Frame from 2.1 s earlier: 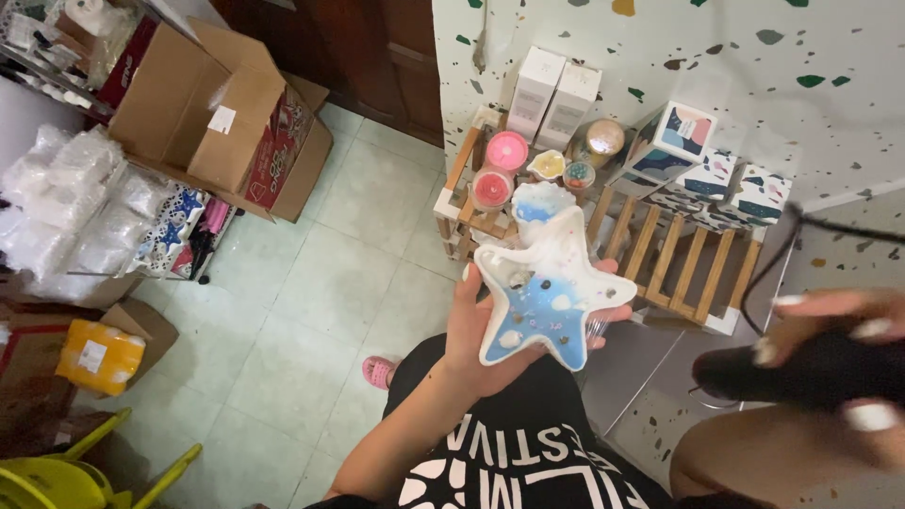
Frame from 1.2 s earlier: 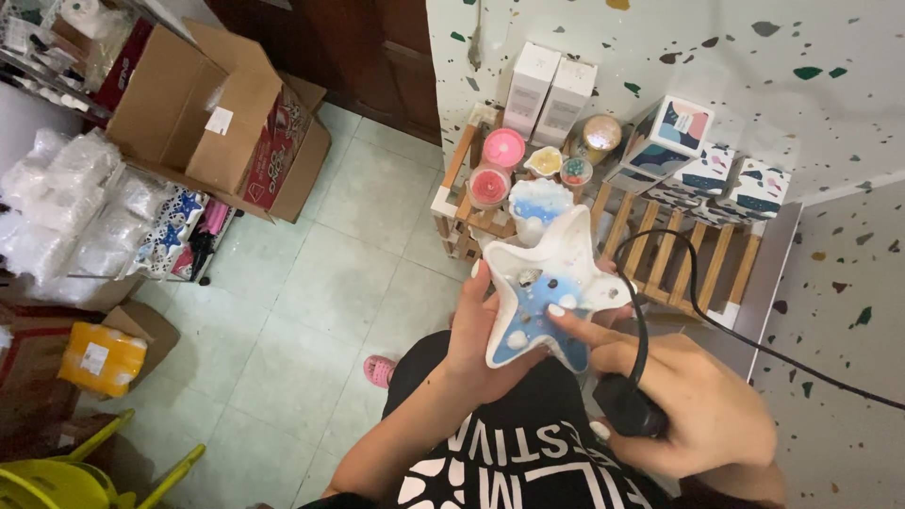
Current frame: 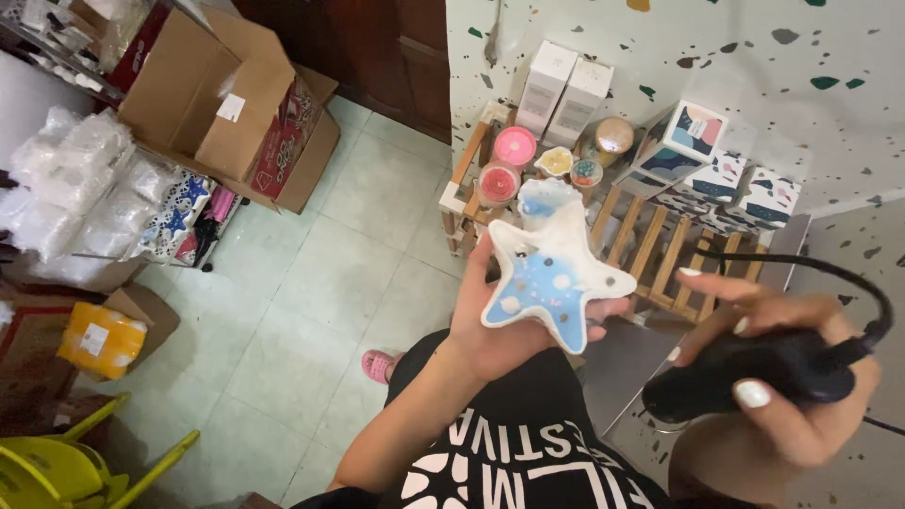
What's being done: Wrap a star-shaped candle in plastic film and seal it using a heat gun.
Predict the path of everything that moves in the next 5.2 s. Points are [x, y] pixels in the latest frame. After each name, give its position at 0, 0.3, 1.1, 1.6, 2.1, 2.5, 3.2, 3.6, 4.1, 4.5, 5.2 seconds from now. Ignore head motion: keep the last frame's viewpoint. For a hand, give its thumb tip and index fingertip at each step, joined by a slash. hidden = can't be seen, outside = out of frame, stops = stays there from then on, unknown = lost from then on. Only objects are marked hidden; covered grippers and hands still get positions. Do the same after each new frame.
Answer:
blue and white star candle: [552, 280] [552, 296] [556, 311] [551, 310] [545, 312] [525, 305] [499, 308] [387, 359] outside outside outside
black heat gun: [742, 378] [755, 331] [714, 315] [719, 298] [715, 306] [729, 301] [737, 327] [737, 327] hidden hidden hidden
left hand: [477, 223]/[585, 225] [475, 239]/[585, 236] [521, 307]/[554, 295] [519, 314]/[542, 274] [513, 309]/[531, 268] [448, 283]/[512, 270] [413, 296]/[484, 276] [310, 374]/[375, 328] outside outside outside
right hand: [741, 378]/[753, 325] [767, 287]/[785, 265] [786, 355]/[755, 341] [780, 351]/[754, 334] [774, 353]/[748, 344] [767, 328]/[759, 320] [769, 357]/[762, 357] [663, 241]/[649, 242] outside/[209, 498] outside outside

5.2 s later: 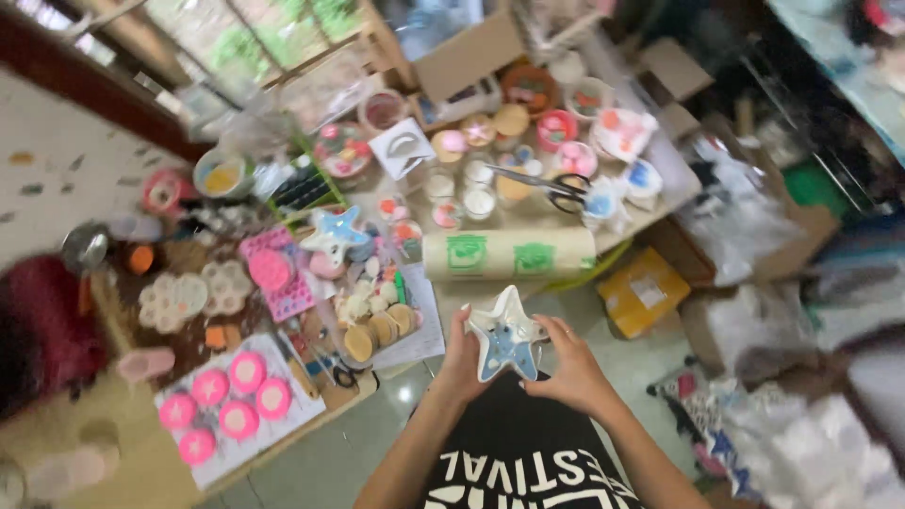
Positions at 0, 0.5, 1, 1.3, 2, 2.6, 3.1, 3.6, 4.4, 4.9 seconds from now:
blue and white star candle: [508, 335] [439, 252] [415, 126] [411, 125] [414, 131] [414, 124] [401, 86] [310, 131] [307, 145] [307, 145]
roll of plastic film: [509, 254] [509, 254] [509, 254] [509, 254] [509, 254] [509, 254] [509, 254] [509, 254] [509, 254] [521, 241]
left hand: [466, 304]/[513, 308] [369, 257]/[417, 243] [308, 361]/[340, 333] [307, 365]/[336, 337] [303, 368]/[329, 337] [299, 358]/[324, 332] [301, 387]/[319, 357] [307, 400]/[321, 371] [312, 376]/[325, 354] [398, 252]/[401, 254]
right hand: [526, 380]/[535, 313] [458, 277]/[450, 226] [416, 158]/[428, 111] [410, 154]/[424, 108] [408, 162]/[422, 114] [408, 164]/[426, 106] [382, 127]/[395, 97] [304, 159]/[309, 131] [376, 146]/[365, 124] [616, 226]/[621, 229]

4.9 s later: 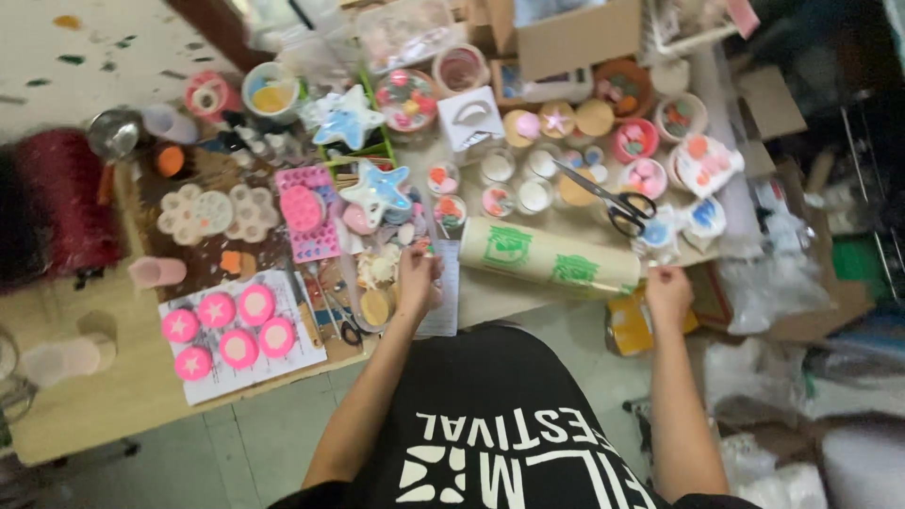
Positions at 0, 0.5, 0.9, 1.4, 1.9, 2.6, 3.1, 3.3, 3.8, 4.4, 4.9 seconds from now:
roll of plastic film: [549, 259] [574, 256] [562, 264] [553, 262] [556, 265] [549, 278] [556, 269] [632, 287] [589, 333] [547, 294] [547, 287]
left hand: [425, 254]/[427, 255] [487, 261]/[480, 245] [492, 252]/[489, 229] [481, 252]/[483, 247] [483, 266]/[481, 264] [469, 261]/[469, 257] [471, 246]/[469, 243] [513, 287]/[511, 283] [560, 322]/[533, 289] [486, 289]/[477, 287] [475, 277]/[469, 287]
right hand: [653, 265]/[656, 268] [652, 282]/[665, 266] [618, 288]/[612, 280] [620, 284]/[619, 279] [611, 287]/[609, 282] [630, 298]/[637, 290] [629, 306]/[631, 293] [738, 296]/[731, 300] [527, 286]/[548, 286] [638, 283]/[624, 301] [636, 275]/[635, 258]

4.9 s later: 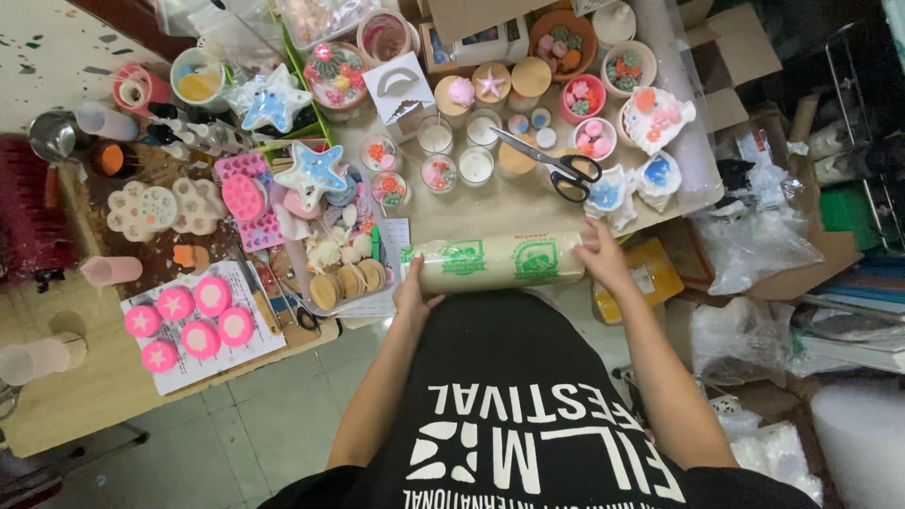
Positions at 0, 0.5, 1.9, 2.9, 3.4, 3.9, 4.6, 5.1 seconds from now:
roll of plastic film: [495, 262] [492, 260] [500, 268] [485, 277] [469, 283] [471, 287] [483, 274] [480, 272]
left hand: [419, 257]/[419, 268] [422, 264]/[417, 278] [425, 233]/[424, 236] [363, 226]/[364, 230] [358, 235]/[359, 237] [374, 232]/[369, 217] [401, 237]/[396, 225] [394, 235]/[388, 222]
right hand: [579, 242]/[580, 225] [573, 257]/[574, 256] [574, 232]/[573, 230] [626, 211]/[623, 208] [603, 195]/[602, 192] [597, 191]/[598, 185] [526, 237]/[522, 226] [567, 194]/[562, 198]

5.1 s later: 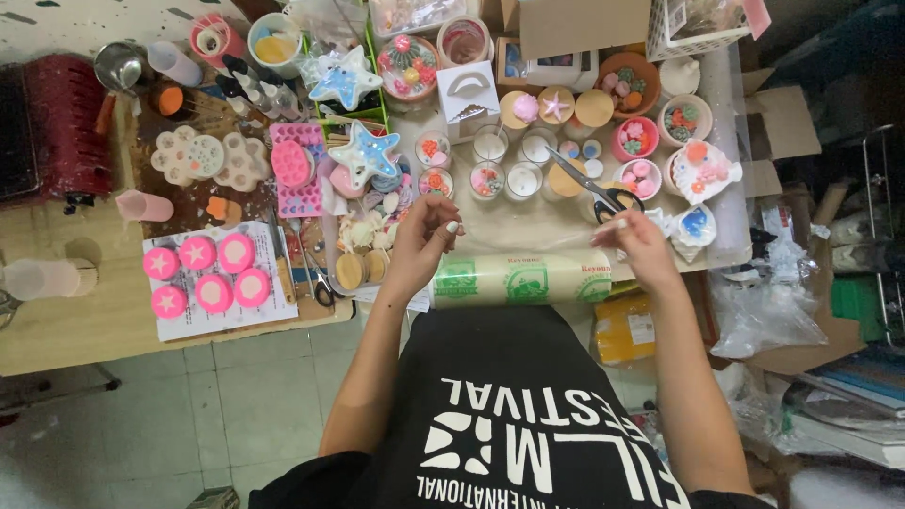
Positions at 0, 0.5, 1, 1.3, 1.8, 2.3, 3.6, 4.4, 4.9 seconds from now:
roll of plastic film: [522, 279] [524, 283] [516, 280] [511, 284] [511, 268] [512, 264] [520, 256] [549, 283] [536, 261]
blue and white star candle: [365, 154] [365, 154] [365, 154] [365, 154] [365, 154] [365, 154] [411, 85] [606, 147] [575, 49]
left hand: [456, 224]/[453, 211] [448, 224]/[442, 209] [423, 224]/[419, 220] [437, 220]/[434, 211] [437, 181]/[432, 169] [440, 169]/[434, 157] [458, 217]/[454, 205] [478, 221]/[473, 213] [475, 197]/[474, 188]
right hand: [615, 223]/[608, 226] [693, 209]/[683, 215] [671, 213]/[668, 216] [608, 171]/[606, 176] [554, 142]/[557, 143] [556, 135]/[558, 131] [444, 152]/[442, 41] [621, 241]/[706, 94] [591, 149]/[642, 22]

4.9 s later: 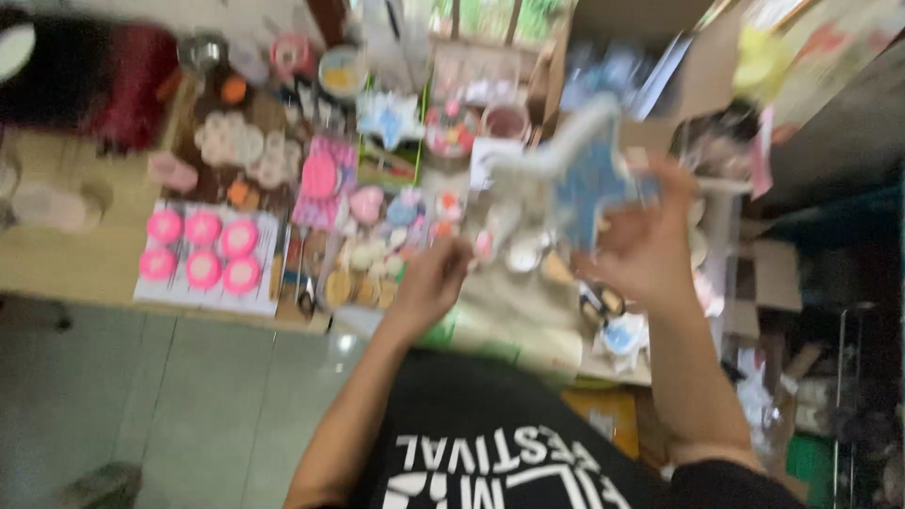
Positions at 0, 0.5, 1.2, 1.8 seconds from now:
roll of plastic film: [502, 342] [483, 341] [476, 338] [486, 355]
blue and white star candle: [577, 177] [519, 241] [474, 292] [483, 319]
left hand: [465, 268]/[467, 260] [466, 248]/[465, 232] [459, 218]/[457, 204] [471, 242]/[476, 232]
right hand: [571, 261]/[632, 176] [469, 281]/[452, 240] [506, 315]/[480, 271] [514, 342]/[496, 295]

